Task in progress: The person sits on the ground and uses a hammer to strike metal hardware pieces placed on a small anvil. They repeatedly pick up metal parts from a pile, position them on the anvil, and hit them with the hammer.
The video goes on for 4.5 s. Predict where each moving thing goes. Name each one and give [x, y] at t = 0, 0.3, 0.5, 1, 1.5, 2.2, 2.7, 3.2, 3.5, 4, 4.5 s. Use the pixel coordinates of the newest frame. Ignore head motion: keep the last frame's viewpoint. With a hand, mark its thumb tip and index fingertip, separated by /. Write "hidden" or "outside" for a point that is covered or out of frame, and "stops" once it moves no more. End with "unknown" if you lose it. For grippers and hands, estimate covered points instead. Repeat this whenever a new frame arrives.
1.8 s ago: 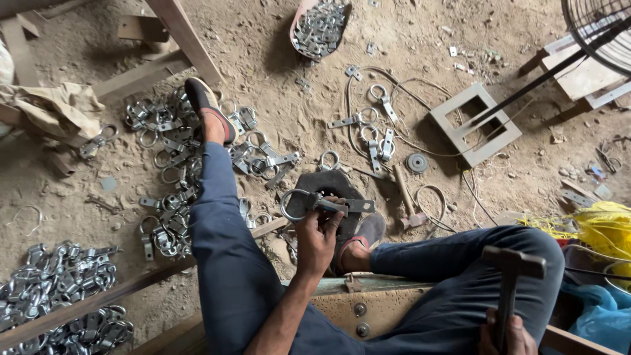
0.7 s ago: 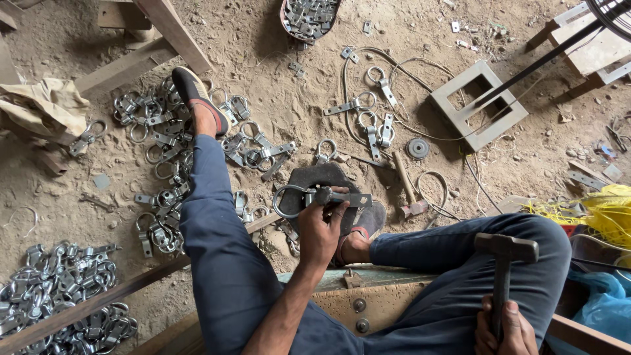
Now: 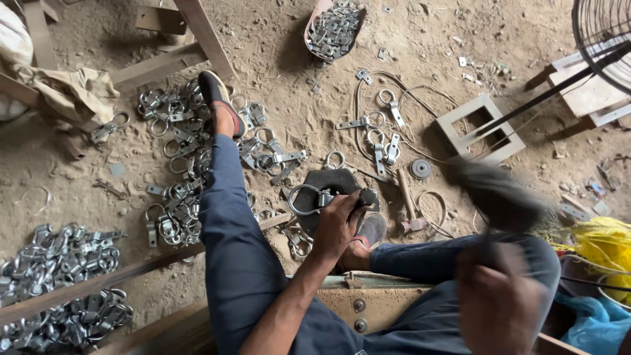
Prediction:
small sledge hammer with dark handle: [496, 209] [404, 212] [430, 258] [452, 264] [450, 266] [566, 245] [454, 276] [461, 272] [454, 272] [438, 164] [410, 231]
bolt-shaped steel punch: [363, 202] [356, 200] [355, 200] [325, 186] [337, 189] [359, 188] [325, 182] [326, 183] [337, 185] [353, 190] [353, 189]
metal strap bracket with ring: [325, 199] [323, 196] [328, 192] [331, 187] [328, 189] [323, 184] [330, 182] [330, 183] [327, 184] [320, 184] [319, 178]
left hand: [366, 208]/[364, 191] [365, 207]/[361, 190] [358, 198]/[357, 190] [353, 194]/[350, 187] [356, 196]/[352, 187] [362, 197]/[359, 182] [349, 190]/[349, 183] [352, 191]/[349, 185] [355, 193]/[351, 184] [356, 197]/[354, 188] [353, 197]/[354, 189]
right hand: [461, 261]/[453, 261] [421, 263]/[419, 252] [442, 299]/[443, 288] [453, 311]/[454, 299] [461, 302]/[436, 307] [447, 234]/[441, 224] [460, 316]/[470, 309] [461, 309]/[474, 307] [460, 322]/[460, 310] [443, 220]/[436, 233] [424, 279]/[423, 266]

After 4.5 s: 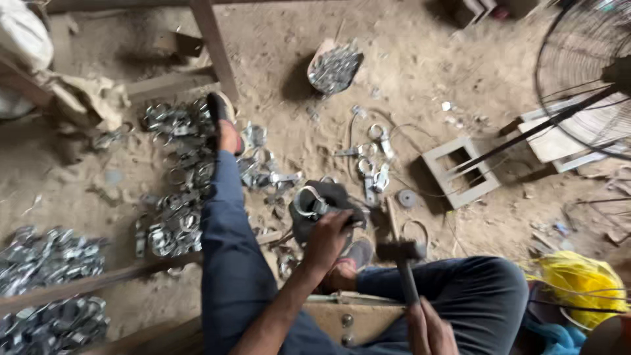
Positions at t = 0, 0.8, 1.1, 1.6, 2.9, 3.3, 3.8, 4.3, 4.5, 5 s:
small sledge hammer with dark handle: [404, 264] [436, 300] [431, 297] [470, 210] [442, 298] [436, 296] [573, 256] [411, 273] [422, 299] [429, 298]
bolt-shaped steel punch: [353, 219] [332, 208] [345, 211] [355, 218] [337, 201] [324, 201] [354, 202] [358, 214] [332, 204] [338, 199]
metal strap bracket with ring: [322, 207] [330, 206] [328, 207] [325, 210] [328, 200] [326, 203] [324, 192] [321, 205] [326, 206] [329, 203]
left hand: [354, 227]/[354, 219] [351, 218]/[346, 215] [356, 221]/[352, 214] [357, 224]/[355, 215] [353, 211]/[349, 207] [355, 213]/[350, 208] [357, 208]/[354, 202] [358, 227]/[360, 209] [351, 210]/[348, 201] [355, 208]/[353, 201]
right hand: [417, 312]/[416, 300] [443, 353]/[436, 341] [442, 340]/[432, 334] [461, 264]/[461, 260] [442, 345]/[438, 335] [449, 340]/[438, 333] [433, 271]/[433, 264] [424, 302]/[417, 298] [446, 331]/[433, 326] [447, 341]/[434, 333]

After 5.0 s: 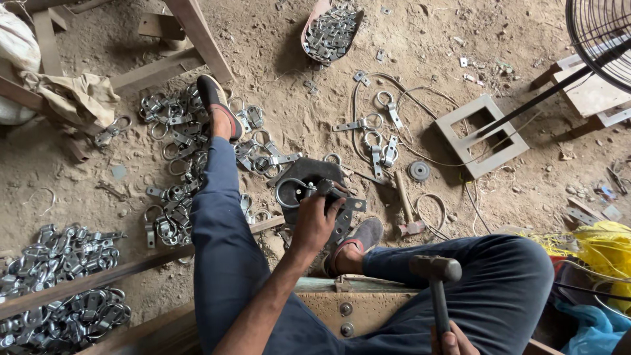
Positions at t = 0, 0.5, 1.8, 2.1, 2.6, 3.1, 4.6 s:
small sledge hammer with dark handle: [437, 284] [432, 285] [569, 238] [420, 215] [444, 275] [434, 264] [441, 264]
bolt-shaped steel punch: [325, 190] [324, 190] [352, 196] [352, 196] [343, 197] [337, 194] [320, 193]
right hand: [455, 329]/[442, 319] [448, 329]/[432, 327] [437, 259]/[436, 252] [424, 278]/[420, 271] [445, 321]/[435, 319] [436, 308]/[426, 317] [443, 299]/[432, 315]

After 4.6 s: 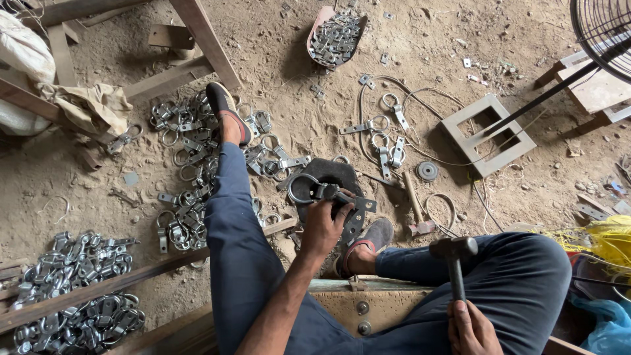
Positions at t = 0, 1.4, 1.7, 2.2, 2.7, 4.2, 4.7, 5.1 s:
small sledge hammer with dark handle: [455, 263] [469, 255] [477, 266] [443, 253] [436, 200] [478, 254] [480, 254] [472, 255]
bolt-shaped steel punch: [331, 195] [349, 183] [331, 186] [349, 191] [358, 198] [356, 146] [328, 152] [340, 201]
metal strap bracket with ring: [326, 194] [332, 180] [333, 186] [329, 186] [326, 190] [340, 206] [340, 206] [334, 207]
left hand: [351, 204]/[351, 199] [360, 194]/[355, 188] [350, 193]/[348, 192] [359, 200]/[356, 195] [363, 204]/[359, 191] [356, 157]/[343, 158] [336, 162]/[334, 169] [362, 207]/[361, 200]
right hand: [458, 298]/[447, 314] [465, 288]/[469, 280] [472, 303]/[485, 298] [456, 305]/[453, 293] [403, 247]/[408, 239] [491, 288]/[474, 303] [495, 289]/[480, 305] [487, 289]/[469, 306]

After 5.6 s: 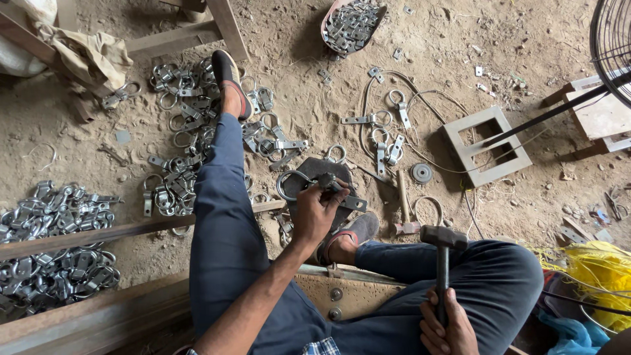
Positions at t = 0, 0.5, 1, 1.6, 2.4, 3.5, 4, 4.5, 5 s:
small sledge hammer with dark handle: [443, 254] [428, 244] [396, 194] [457, 275] [435, 265] [428, 209] [450, 258] [447, 258] [437, 251]
bolt-shaped steel punch: [326, 184] [353, 204] [359, 201] [322, 179] [334, 178] [348, 188] [315, 186] [323, 192] [340, 194]
left hand: [348, 194]/[347, 189] [362, 209]/[356, 196] [360, 211]/[357, 194] [343, 187]/[342, 186] [352, 189]/[348, 190] [358, 193]/[352, 186] [336, 196]/[337, 194] [343, 199]/[343, 194] [353, 202]/[348, 197]
right hand: [451, 287]/[433, 301] [432, 285]/[428, 292] [401, 257]/[407, 251] [454, 311]/[437, 314] [435, 327]/[436, 310] [431, 256]/[423, 263] [460, 293]/[430, 305] [458, 288]/[428, 305] [434, 289]/[418, 303]

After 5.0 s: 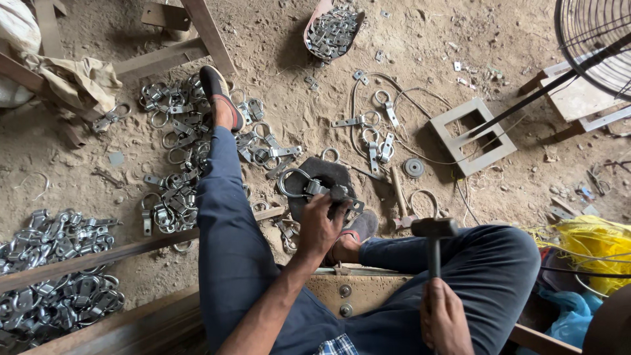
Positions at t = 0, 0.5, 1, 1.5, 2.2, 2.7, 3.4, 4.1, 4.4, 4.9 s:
small sledge hammer with dark handle: [434, 243] [548, 248] [416, 238] [432, 244] [429, 244] [420, 242] [417, 241] [400, 220] [482, 161] [377, 173]
bolt-shaped steel punch: [337, 196] [347, 199] [348, 209] [367, 301] [355, 300] stops
metal strap bracket with ring: [317, 189] [319, 187] [322, 185] [322, 185] [322, 185] [320, 185] [316, 194] stops
left hand: [349, 203]/[345, 199] [353, 204]/[350, 194] [354, 224]/[347, 218] [355, 309]/[352, 296] [345, 295]/[354, 289] [279, 206]/[298, 183] [289, 194]/[291, 188] [290, 211]/[294, 206] [286, 209]/[290, 205] [287, 212]/[289, 209]
right hand: [435, 279]/[421, 295] [421, 250]/[421, 241] [432, 295]/[424, 281] [442, 285]/[424, 290] [437, 280]/[424, 294] [415, 284]/[416, 291] [424, 277]/[411, 293] [410, 260]/[408, 271] [440, 233]/[435, 237] [389, 221]/[393, 224]

